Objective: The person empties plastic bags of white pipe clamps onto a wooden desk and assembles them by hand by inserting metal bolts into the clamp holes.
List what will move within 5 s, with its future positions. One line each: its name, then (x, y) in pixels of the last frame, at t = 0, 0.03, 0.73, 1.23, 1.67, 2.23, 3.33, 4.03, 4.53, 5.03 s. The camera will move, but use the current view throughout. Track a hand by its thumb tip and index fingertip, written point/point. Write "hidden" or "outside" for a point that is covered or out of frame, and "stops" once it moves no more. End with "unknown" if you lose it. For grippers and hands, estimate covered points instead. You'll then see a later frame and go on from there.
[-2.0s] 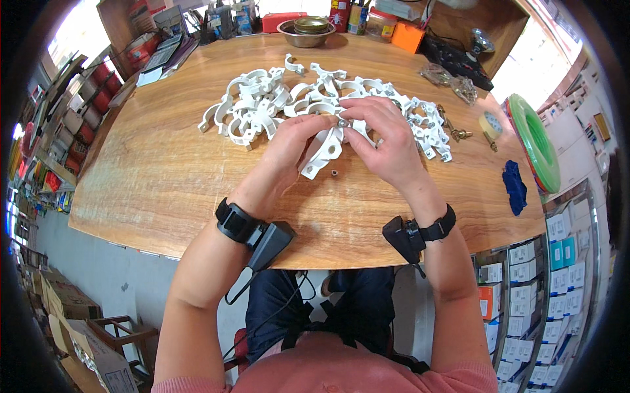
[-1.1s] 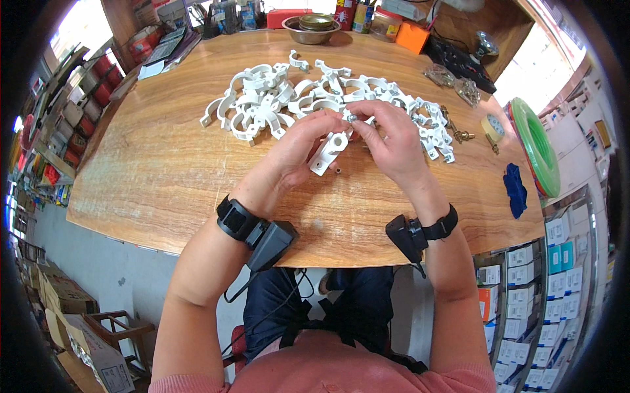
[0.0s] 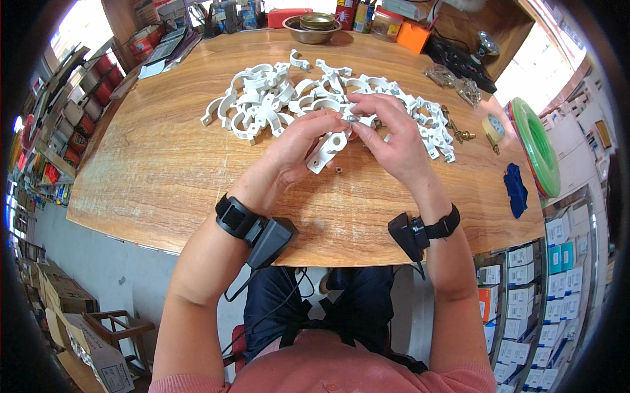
right hand: (360, 124)/(353, 109) (359, 124)/(353, 110) (359, 132)/(354, 116) (375, 125)/(361, 116) (376, 123)/(361, 113) (378, 124)/(364, 116) (375, 122)/(363, 115) stops

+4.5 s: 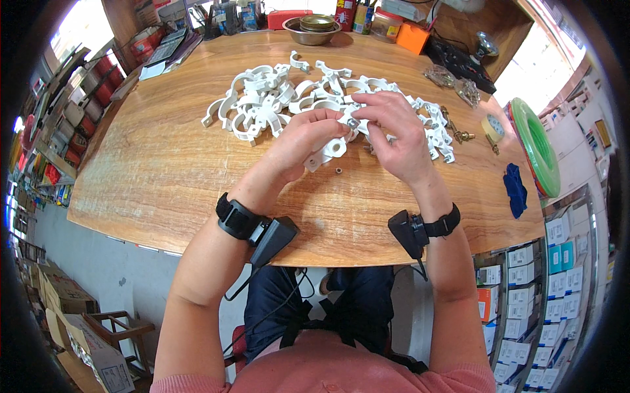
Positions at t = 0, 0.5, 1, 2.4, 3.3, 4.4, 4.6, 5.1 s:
white plastic pipe clamp with metal bolt: (335, 141) (335, 141) (328, 141) (332, 145) (345, 122) (342, 123) (340, 124) (320, 110)
left hand: (343, 126)/(348, 122) (340, 126)/(345, 122) (331, 127)/(336, 120) (342, 127)/(345, 127) (348, 131)/(343, 109) (346, 119)/(340, 111) (345, 120)/(341, 113) (308, 92)/(300, 69)
right hand: (374, 123)/(358, 116) (373, 124)/(359, 118) (370, 126)/(356, 115) (356, 133)/(356, 123) (362, 116)/(364, 123) (361, 115)/(362, 119) (357, 118)/(361, 120) (327, 134)/(333, 114)

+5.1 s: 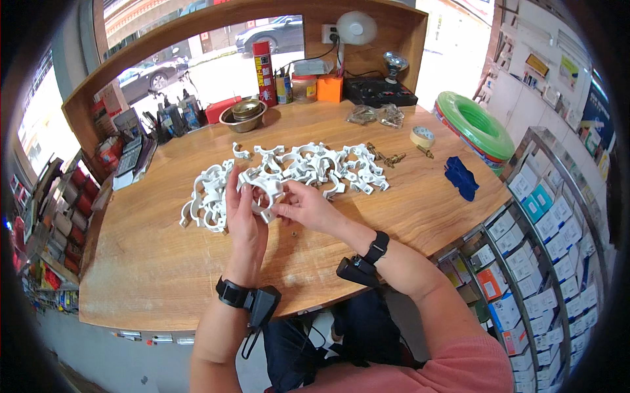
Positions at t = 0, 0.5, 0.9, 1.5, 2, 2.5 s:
white plastic pipe clamp with metal bolt: (262, 194) (262, 187) (277, 187) (282, 197) (297, 225) (297, 285)
left hand: (248, 184)/(238, 166) (234, 186)/(229, 178) (271, 193)/(272, 187) (285, 200)/(283, 184) (303, 219)/(291, 209) (298, 275)/(291, 264)
right hand: (272, 211)/(274, 192) (276, 202)/(276, 187) (292, 194)/(286, 174) (293, 198)/(288, 181) (306, 214)/(302, 205) unknown

